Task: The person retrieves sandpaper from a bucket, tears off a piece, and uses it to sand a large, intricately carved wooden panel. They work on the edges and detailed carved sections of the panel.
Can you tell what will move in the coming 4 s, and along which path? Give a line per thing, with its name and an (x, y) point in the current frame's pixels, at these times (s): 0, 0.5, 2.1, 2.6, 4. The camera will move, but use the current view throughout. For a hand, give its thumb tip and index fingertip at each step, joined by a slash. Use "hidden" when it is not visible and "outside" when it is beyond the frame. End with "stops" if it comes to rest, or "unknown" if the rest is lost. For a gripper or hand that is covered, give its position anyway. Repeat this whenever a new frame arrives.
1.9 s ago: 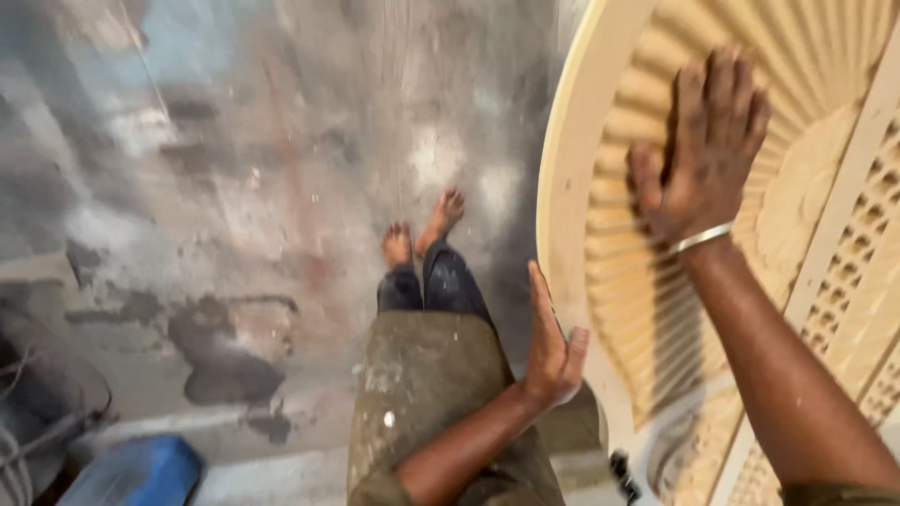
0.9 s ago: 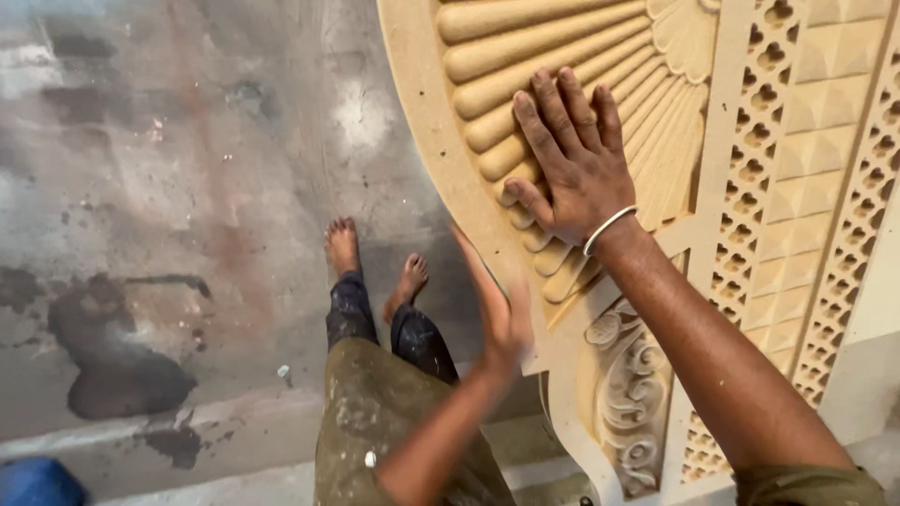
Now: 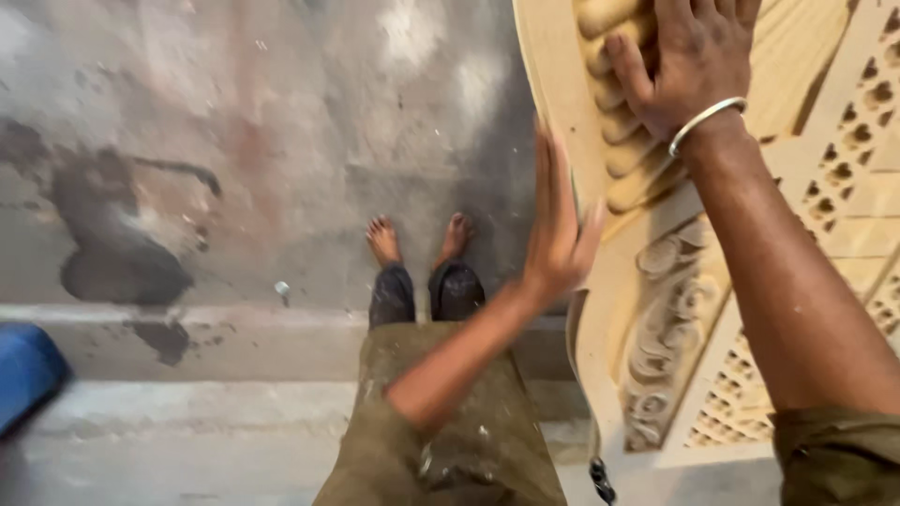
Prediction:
small folded green-backed sandpaper piece: (574, 194) hidden hidden hidden (533, 298)
left hand: (588, 198)/(537, 136) (606, 246)/(576, 186) outside outside (665, 348)/(676, 374)
right hand: (613, 54)/outside (615, 52)/outside (633, 6)/outside outside (520, 312)/(540, 303)

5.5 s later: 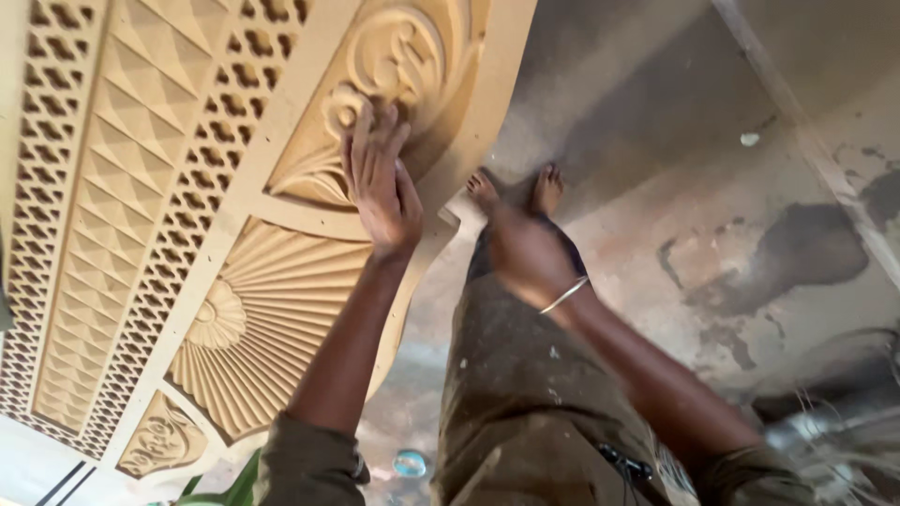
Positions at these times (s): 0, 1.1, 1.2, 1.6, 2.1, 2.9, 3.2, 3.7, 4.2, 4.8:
small folded green-backed sandpaper piece: hidden (506, 143) (508, 99) (508, 67) outside outside (506, 88) hidden hidden hidden
left hand: (389, 153)/(402, 117) (492, 68)/outside (502, 7)/outside outside outside outside outside outside outside outside
right hand: (493, 229)/(468, 183) (533, 134)/(553, 95) (527, 98)/(546, 59) (481, 44)/outside outside outside (490, 40)/outside (470, 144)/(510, 110) (459, 181)/(500, 137) (504, 9)/outside

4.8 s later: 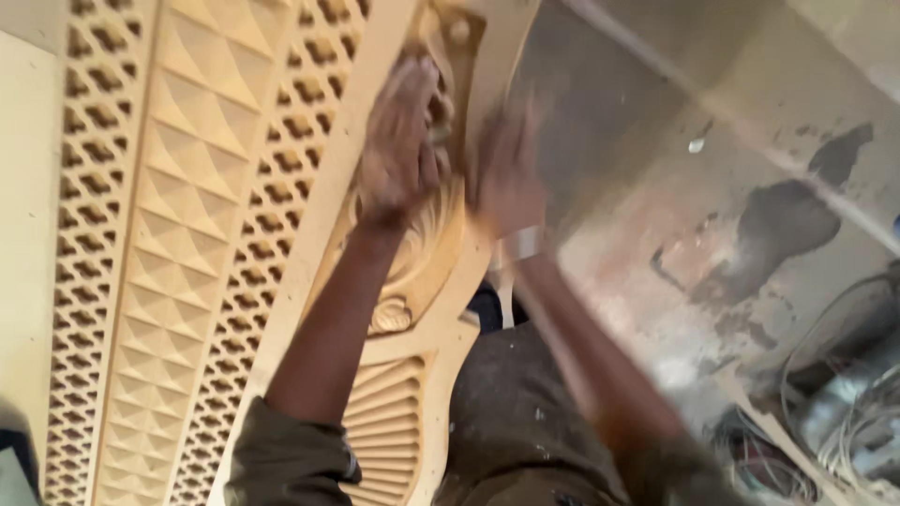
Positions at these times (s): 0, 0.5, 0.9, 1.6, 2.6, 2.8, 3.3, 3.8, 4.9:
left hand: (412, 119)/(425, 62) (518, 148)/(503, 69) outside outside outside outside outside outside outside
right hand: (477, 141)/(519, 98) outside outside outside outside outside unknown

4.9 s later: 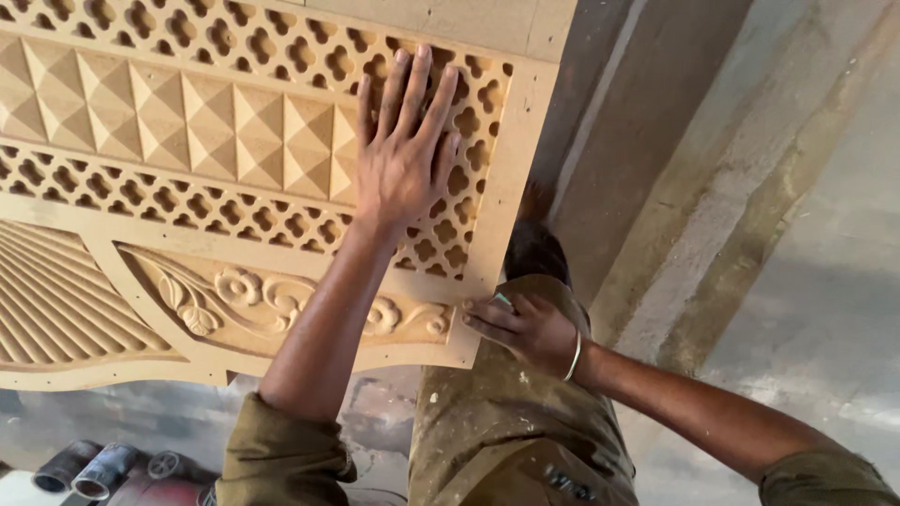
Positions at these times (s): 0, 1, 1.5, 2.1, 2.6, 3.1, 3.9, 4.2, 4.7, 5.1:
small folded green-backed sandpaper piece: (502, 301) (524, 291) (536, 285) (460, 74) outside outside outside outside outside outside
right hand: (507, 307)/(483, 285) (477, 401)/(448, 385) (532, 297)/(557, 281) (475, 95)/(459, 52) (307, 37)/outside outside outside outside outside outside

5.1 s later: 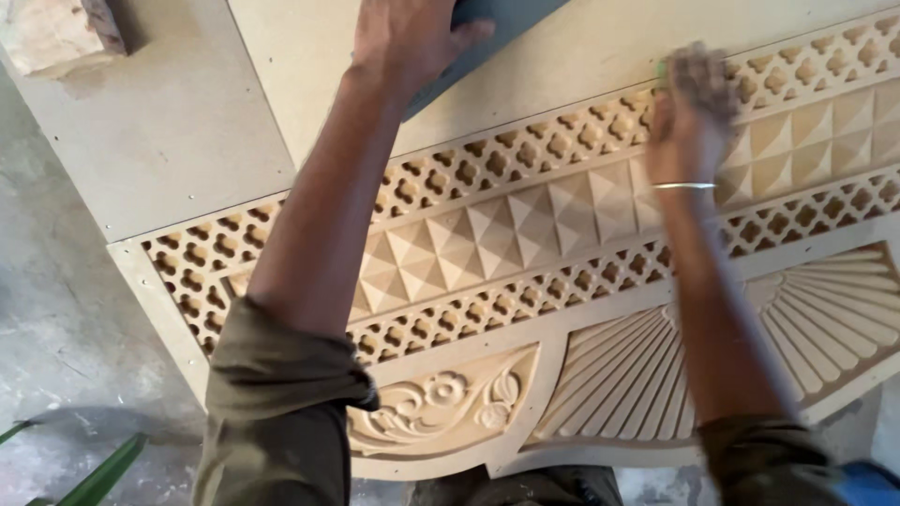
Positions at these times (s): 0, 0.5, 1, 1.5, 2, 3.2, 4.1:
small folded green-backed sandpaper piece: (662, 70) (521, 140) (334, 191) (157, 240) hidden (487, 123) hidden
rolled grey-blue sandpaper sheet: (485, 35) (463, 58) stops
left hand: (486, 43)/outside (224, 254)/(183, 213) (156, 271)/(115, 243) (130, 280)/(114, 253) (137, 280)/(121, 254) (318, 188)/(292, 176) (479, 149)/(459, 131)
right hand: (627, 115)/(645, 64) (509, 153)/(501, 118) (314, 216)/(286, 186) (189, 254)/(156, 233) (179, 223)/(179, 219) (475, 115)/(478, 121) (597, 98)/(591, 88)

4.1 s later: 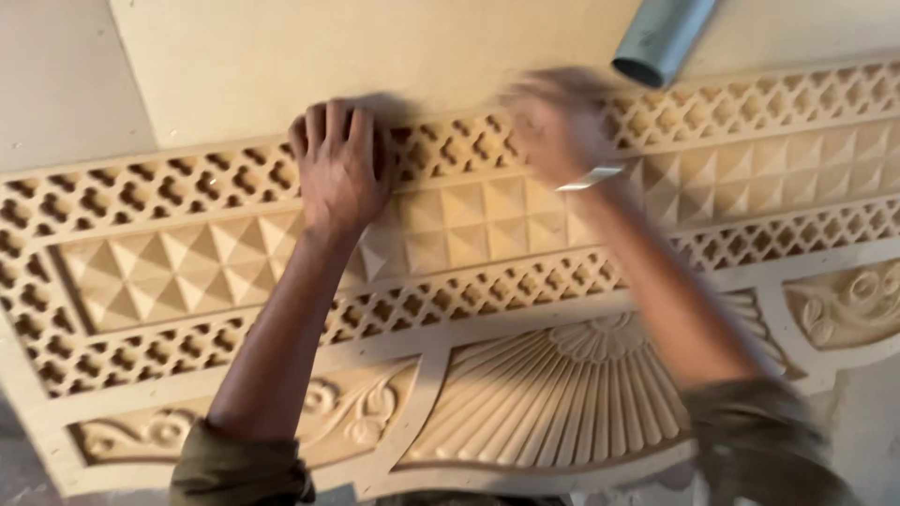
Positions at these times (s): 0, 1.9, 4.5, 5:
small folded green-backed sandpaper piece: hidden outside outside (854, 132)
left hand: (388, 149)/(368, 126) outside (789, 139)/(795, 132) unknown
right hand: (512, 118)/(508, 108) outside outside (855, 135)/(881, 124)

